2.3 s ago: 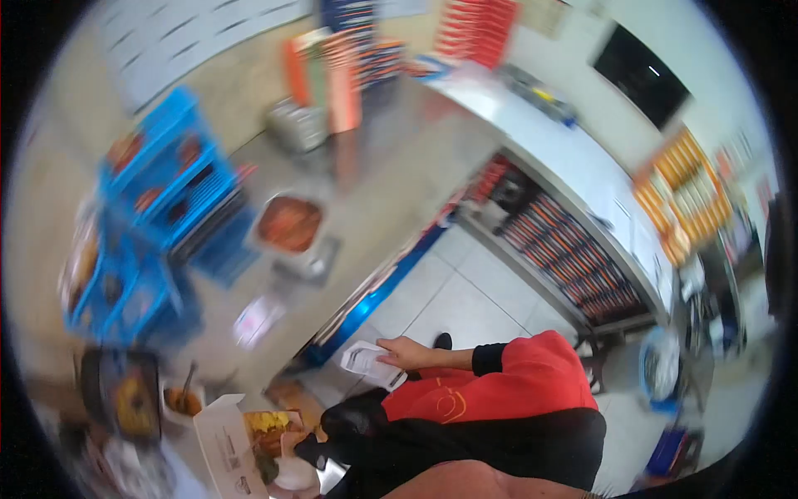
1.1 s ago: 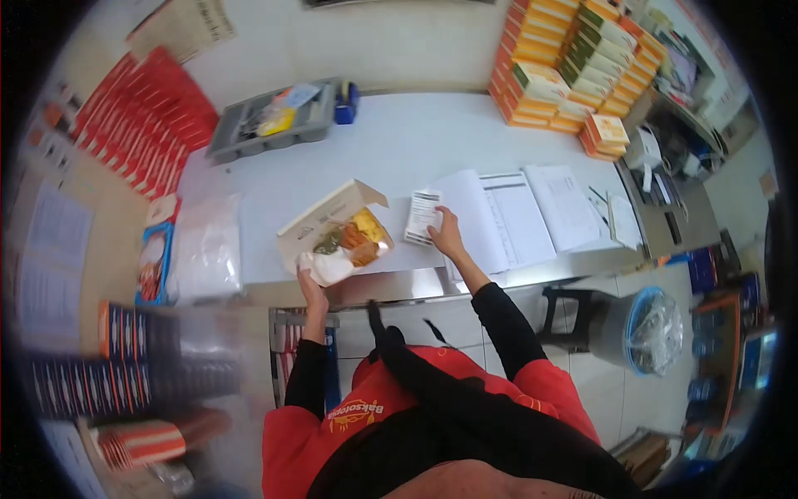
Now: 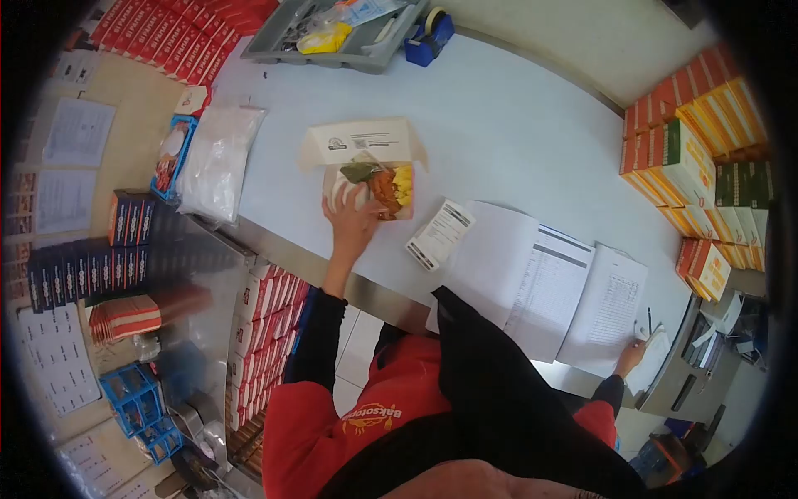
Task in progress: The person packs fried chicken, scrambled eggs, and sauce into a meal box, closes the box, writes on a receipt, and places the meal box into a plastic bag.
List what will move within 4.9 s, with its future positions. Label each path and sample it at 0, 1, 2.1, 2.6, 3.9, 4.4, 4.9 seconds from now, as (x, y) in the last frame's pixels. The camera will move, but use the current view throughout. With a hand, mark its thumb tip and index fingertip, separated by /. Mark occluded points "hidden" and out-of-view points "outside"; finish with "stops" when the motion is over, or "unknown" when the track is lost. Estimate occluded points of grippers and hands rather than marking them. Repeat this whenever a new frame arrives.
cream and red cardboard meal box: (367, 175) (368, 178) (372, 177) (375, 187) (368, 197) stops
black pen: (635, 332) (464, 263) (418, 241) (398, 233) stops
left hand: (372, 217)/(377, 197) (424, 244)/(435, 223) (370, 240)/(377, 221) (309, 176)/(308, 165) (298, 176)/(302, 167) (296, 172)/(302, 165) (305, 173)/(307, 168)
right hand: (636, 342)/(639, 340) (450, 239)/(456, 246) (446, 234)/(443, 219) (422, 172)/(428, 164) (422, 175)/(420, 164) (424, 171)/(422, 162) (413, 205)/(422, 195)

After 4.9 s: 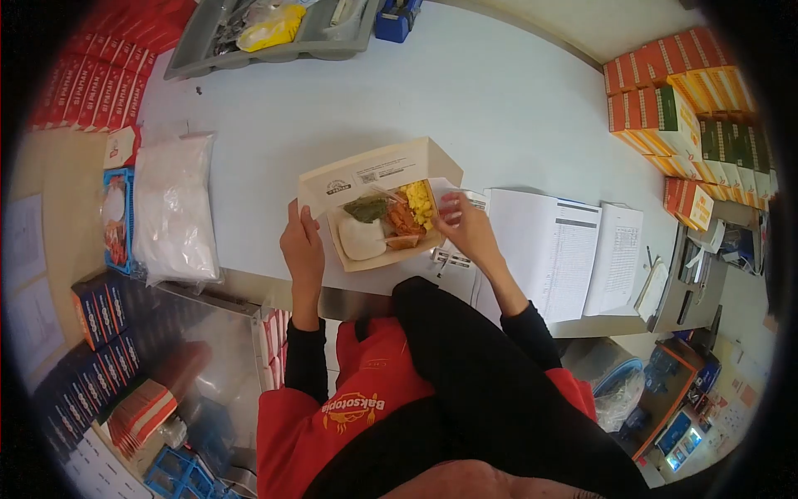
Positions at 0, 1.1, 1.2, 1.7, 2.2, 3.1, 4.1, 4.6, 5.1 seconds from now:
cream and red cardboard meal box: (380, 210) (374, 213) (374, 213) (373, 212) (378, 216) (379, 218) (381, 232) (382, 230) (323, 236)
left hand: (306, 209)/(304, 200) (298, 209)/(296, 203) (299, 209)/(296, 203) (300, 213)/(298, 204) (306, 233)/(301, 218) (308, 244)/(300, 226) (344, 282)/(324, 247) (345, 282)/(343, 255) (242, 284)/(220, 263)
right hand: (443, 213)/(447, 199) (435, 225)/(445, 223) (436, 224)/(447, 221) (444, 180)/(456, 153) (398, 269)/(395, 254) (391, 268)/(391, 261) (435, 260)/(428, 216) (424, 265)/(426, 251) (170, 162)/(179, 133)

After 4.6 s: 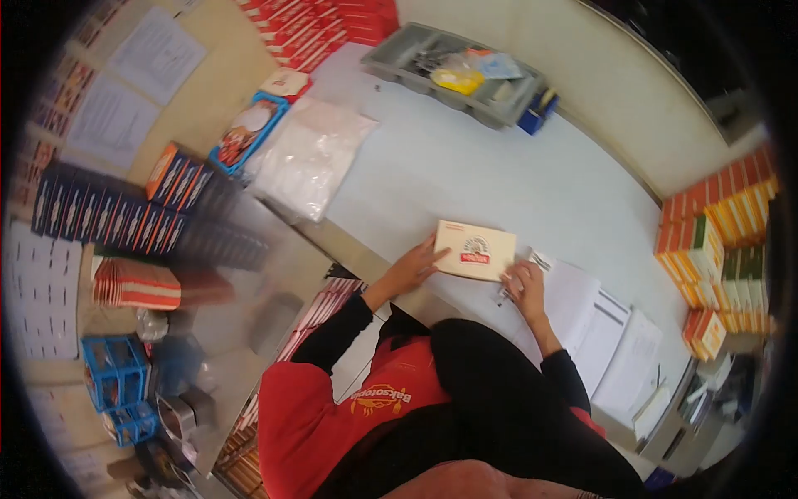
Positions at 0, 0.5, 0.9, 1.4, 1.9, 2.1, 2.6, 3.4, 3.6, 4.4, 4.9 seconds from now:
clear plastic bag: hidden hidden hidden hidden hidden hidden hidden (301, 151) (304, 150) (321, 55) (214, 208)
left hand: (436, 269)/(449, 246) (355, 227)/(353, 200) (293, 190)/(271, 197) (267, 160)/(264, 161) (311, 147)/(307, 127) (301, 160)/(300, 151) (302, 159)/(292, 143) (311, 178)/(297, 152) (311, 173)/(297, 150) (293, 161)/(291, 145) (165, 258)/(174, 245)
right hand: (500, 282)/(507, 271) (351, 115)/(369, 102) (334, 99)/(338, 95) (298, 94)/(291, 108) (320, 159)/(315, 154) (314, 152)/(310, 147) (302, 142)/(305, 137) (311, 159)/(304, 151) (309, 159)/(305, 154) (367, 32)/(361, 36) (255, 188)/(271, 162)

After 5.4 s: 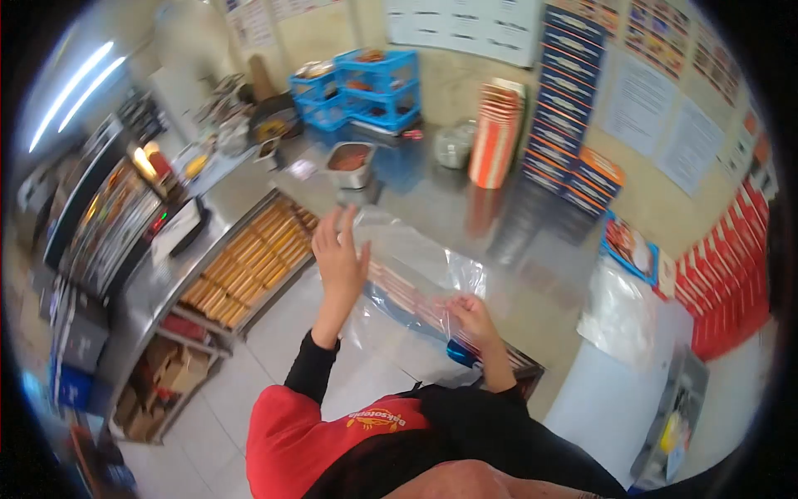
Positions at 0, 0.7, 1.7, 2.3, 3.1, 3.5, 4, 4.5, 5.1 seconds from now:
cream and red cardboard meal box: (553, 470) (553, 470) (553, 470) (549, 477) (527, 453) (524, 481) (588, 417) (569, 439) (610, 459)
clear plastic bag: (409, 284) (347, 338) (347, 316) (525, 371) (578, 427) (640, 445) (643, 428) (610, 417) (625, 463)
left hand: (368, 245)/(362, 226) (296, 357)/(289, 347) (325, 347)/(326, 342) (539, 334)/(520, 345) (535, 446)/(551, 441) (634, 427)/(632, 417) (591, 428)/(593, 421) (639, 415)/(640, 412) (559, 488)/(563, 496)
right hand: (449, 306)/(445, 308) (405, 314)/(404, 312) (368, 353)/(366, 343) (549, 480)/(570, 477) (548, 471)/(550, 480) outside/(550, 492) (618, 446)/(617, 431) (611, 454)/(606, 444) (635, 477)/(636, 462)

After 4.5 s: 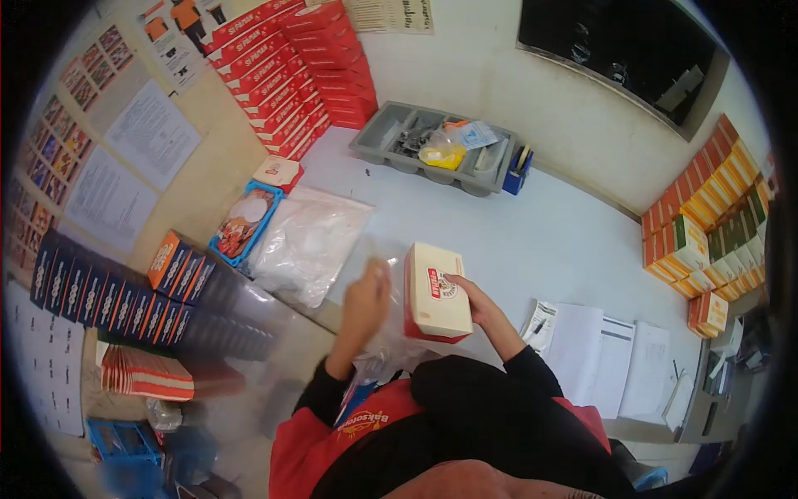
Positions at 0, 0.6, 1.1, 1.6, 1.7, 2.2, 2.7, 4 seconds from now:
cream and red cardboard meal box: (438, 292) (464, 234) (464, 277) (431, 274) (429, 282) (435, 296) stops
clear plastic bag: (389, 324) (458, 268) (467, 294) (448, 277) (443, 284) (437, 279) (411, 255) (429, 279)
left hand: (391, 276)/(388, 273) (477, 364)/(490, 353) (429, 239)/(436, 236) (456, 306)/(457, 301) (434, 324)/(434, 321) (415, 326)/(404, 315) (380, 290)/(371, 273) (398, 306)/(370, 263)
right hand: (448, 275)/(436, 277) (482, 237)/(464, 232) (488, 267)/(476, 259) (446, 259)/(438, 261) (444, 279)/(439, 280) (441, 134)/(446, 124) (465, 176)/(453, 168) (476, 327)/(502, 271)

